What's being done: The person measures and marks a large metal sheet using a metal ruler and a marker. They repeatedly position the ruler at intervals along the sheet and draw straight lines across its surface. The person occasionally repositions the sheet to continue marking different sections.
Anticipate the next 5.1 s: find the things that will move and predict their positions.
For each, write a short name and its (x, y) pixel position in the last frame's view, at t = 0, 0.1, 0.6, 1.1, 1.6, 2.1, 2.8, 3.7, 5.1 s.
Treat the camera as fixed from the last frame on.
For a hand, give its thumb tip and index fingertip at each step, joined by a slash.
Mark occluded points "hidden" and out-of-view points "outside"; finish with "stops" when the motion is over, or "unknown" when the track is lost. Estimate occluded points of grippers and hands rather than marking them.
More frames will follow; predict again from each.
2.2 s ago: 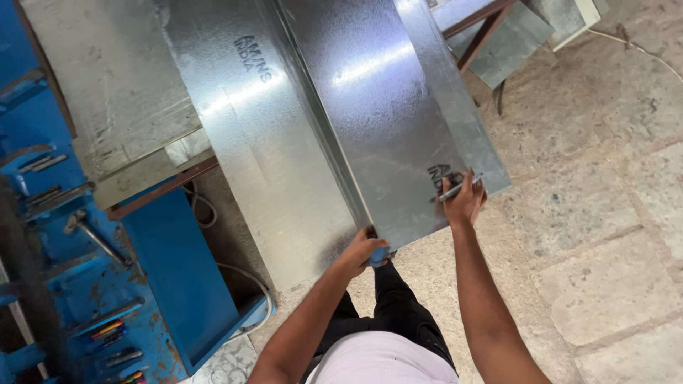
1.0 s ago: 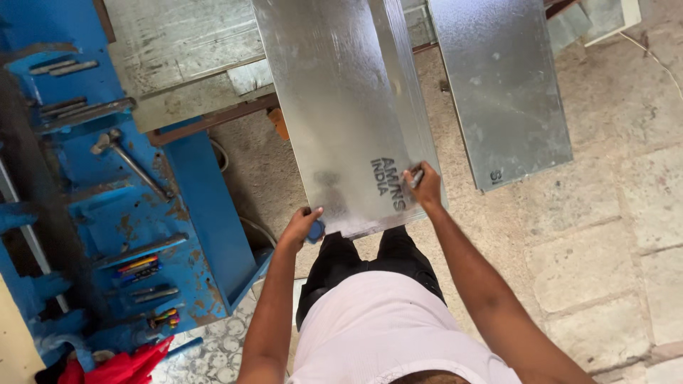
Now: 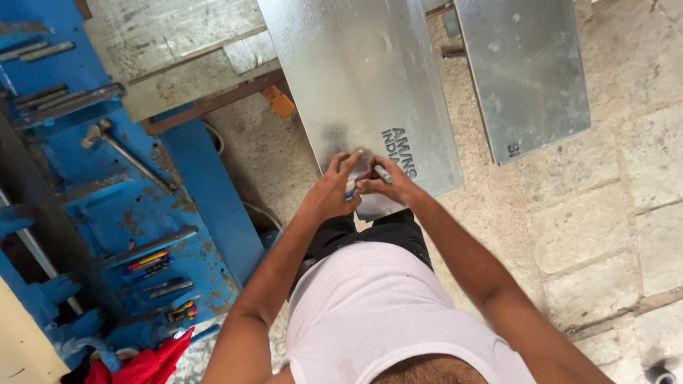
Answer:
blue tape measure: (350, 192) (343, 186) (282, 137) (304, 129) (306, 126) (305, 125) (305, 126) (306, 124) (309, 114)
grey marker pen: (382, 174) (386, 164) (436, 95) (435, 91) (442, 91) (337, 127) (335, 128) (337, 127) (399, 150)
left hand: (356, 194)/(359, 150) (344, 188)/(348, 155) (286, 138)/(284, 128) (310, 125)/(304, 118) (310, 123)/(306, 116) (307, 121)/(303, 116) (308, 123)/(304, 117) (308, 121)/(305, 117) (313, 113)/(309, 110)
right hand: (359, 182)/(365, 172) (367, 173)/(376, 153) (425, 87)/(431, 84) (423, 78)/(431, 79) (430, 73)/(439, 76) (319, 121)/(322, 113) (318, 123)/(320, 118) (319, 123)/(322, 118) (381, 149)/(384, 150)

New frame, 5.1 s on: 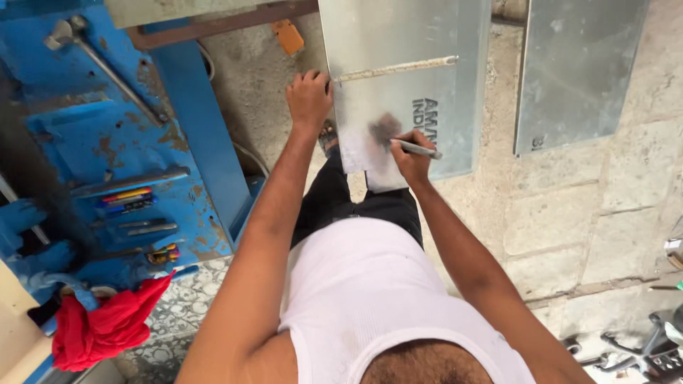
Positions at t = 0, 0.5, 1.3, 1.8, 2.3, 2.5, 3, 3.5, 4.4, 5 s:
blue tape measure: (328, 86) (325, 97) (399, 167) (434, 153) (487, 148) (490, 149) (509, 168) (493, 171) (333, 177) (336, 159)
grey marker pen: (417, 149) (445, 157) (550, 172) (567, 171) (552, 209) (551, 223) (566, 169) (538, 156) (441, 181) (461, 167)
metal sheet with S mark: (578, 69) (578, 69) (578, 69) (578, 69) (578, 69) (578, 69) (613, 56) (566, 58) (389, 69) (377, 76)
left hand: (332, 86)/(328, 81) (335, 93)/(328, 89) (414, 171)/(400, 148) (437, 160)/(430, 148) (504, 134)/(492, 126) (510, 135)/(499, 134) (529, 157)/(516, 148) (510, 161)/(499, 153) (345, 164)/(337, 152) (343, 165)/(326, 141)
right hand: (398, 144)/(402, 146) (429, 142)/(432, 147) (555, 157)/(555, 153) (570, 160)/(573, 156) (551, 197)/(553, 193) (552, 212)/(554, 208) (569, 157)/(565, 164) (534, 147)/(543, 147) (426, 172)/(436, 177) (452, 154)/(463, 154)

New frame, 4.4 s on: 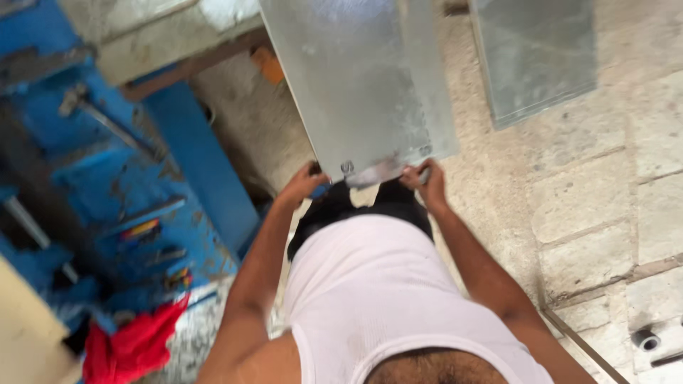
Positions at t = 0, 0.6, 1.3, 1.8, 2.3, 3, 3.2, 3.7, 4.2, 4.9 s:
blue tape measure: (319, 190) (320, 173) (332, 150) (281, 112) (285, 105) (285, 98) stops
grey marker pen: (424, 175) (436, 157) (441, 113) (427, 64) (423, 65) (430, 63) (435, 57) (340, 91) (318, 94) (319, 94)
metal sheet with S mark: (347, 80) (340, 89) (334, 45) stops
left hand: (326, 175)/(320, 166) (327, 177)/(308, 157) (343, 153)/(340, 144) (290, 110)/(285, 105) (290, 100)/(283, 93) (285, 93)/(281, 88) stops
right hand: (406, 169)/(417, 172) (424, 146)/(436, 144) (421, 132)/(425, 114) (414, 60)/(423, 56) (417, 52)/(422, 52) (417, 49)/(430, 52) (421, 44)/(431, 43) (319, 83)/(314, 87) (302, 94)/(303, 87) (303, 95)/(305, 89)

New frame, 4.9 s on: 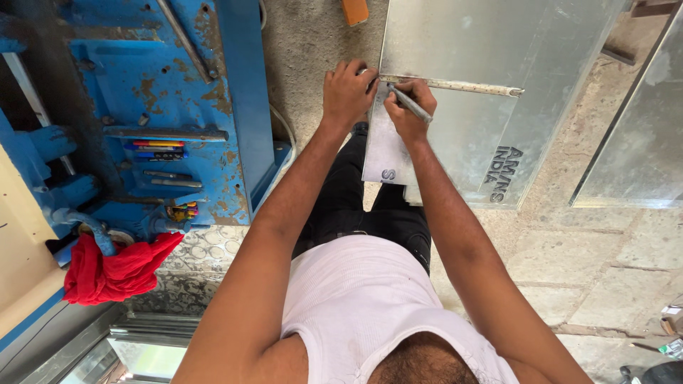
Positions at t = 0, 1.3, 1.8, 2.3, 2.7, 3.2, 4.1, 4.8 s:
blue tape measure: (371, 82) (372, 83) (374, 80) (375, 86) (327, 102) (380, 182) (572, 312) (564, 230)
grey marker pen: (411, 103) (412, 104) (469, 137) (489, 184) (500, 198) (504, 219) (614, 215) (618, 211)
metal sheet with S mark: (461, 62) (461, 62) (461, 62) (461, 62) (461, 62) (477, 68) (548, 81) (548, 81)
left hand: (377, 82)/(375, 75) (377, 82)/(375, 74) (380, 80)/(377, 73) (386, 88)/(384, 70) (337, 100)/(331, 79) (388, 197)/(380, 167) (582, 318)/(615, 348) (577, 235)/(597, 229)
right hand: (392, 93)/(399, 90) (393, 95)/(399, 90) (451, 124)/(454, 122) (477, 168)/(479, 164) (499, 182)/(505, 172) (512, 204)/(519, 199) (622, 200)/(630, 196) (625, 199)/(630, 196)

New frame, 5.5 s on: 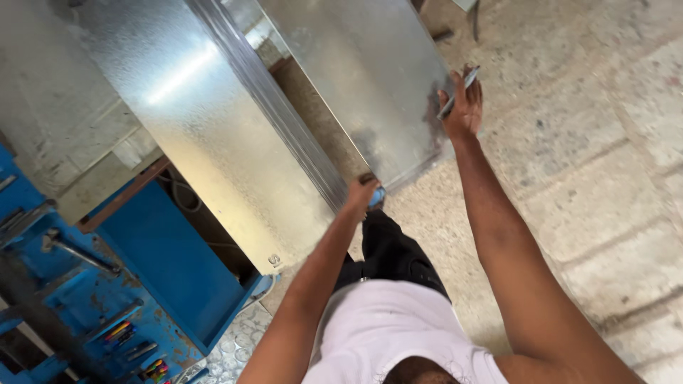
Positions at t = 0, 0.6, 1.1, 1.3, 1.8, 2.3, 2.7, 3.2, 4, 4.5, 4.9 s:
blue tape measure: (376, 197) (377, 194) (378, 198) (384, 199) (350, 227) (246, 268) (234, 238) (247, 232) (199, 209) (202, 195) (206, 189)
grey marker pen: (459, 92) (401, 133) (401, 133) (415, 127) (376, 150) (299, 221) (296, 223) (265, 219) (315, 134) (302, 125) (302, 128)
plain galvanized metal sheet: (363, 80) (355, 67) (358, 64) (357, 61) (287, 80) (226, 132) (235, 133) (233, 146) stops
left hand: (379, 180)/(374, 176) (380, 176)/(379, 177) (381, 178)/(376, 176) (390, 183)/(384, 179) (354, 214)/(346, 199) (248, 251)/(248, 245) (241, 243)/(225, 228) (245, 247)/(229, 215) (199, 210)/(197, 205) (201, 195)/(196, 190) (201, 190)/(197, 185)
right hand: (441, 91)/(454, 71) (395, 118)/(400, 127) (391, 132)/(399, 122) (401, 126)/(410, 116) (365, 149)/(368, 138) (297, 233)/(290, 222) (288, 227)/(288, 219) (252, 221)/(251, 212) (305, 129)/(307, 122) (296, 123)/(295, 122) (294, 124)/(296, 121)

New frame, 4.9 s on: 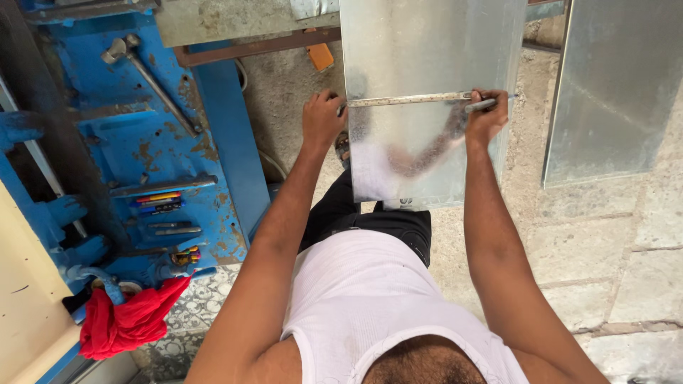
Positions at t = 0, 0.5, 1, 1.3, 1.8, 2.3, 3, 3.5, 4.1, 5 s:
blue tape measure: (340, 108) (342, 109) (344, 108) (344, 110) (344, 112) (347, 116) (351, 117) stops
grey marker pen: (483, 103) (490, 104) (416, 118) (380, 118) (381, 121) (396, 126) (493, 122) (497, 119) (440, 133) (387, 125)
right hand: (476, 94)/(483, 93) (480, 91)/(488, 91) (399, 108)/(396, 107) (361, 114)/(366, 110) (364, 115)/(368, 111) (372, 122)/(376, 123) (495, 100)/(502, 94) (489, 102)/(497, 99) (425, 107)/(416, 111) (370, 117)/(375, 116)

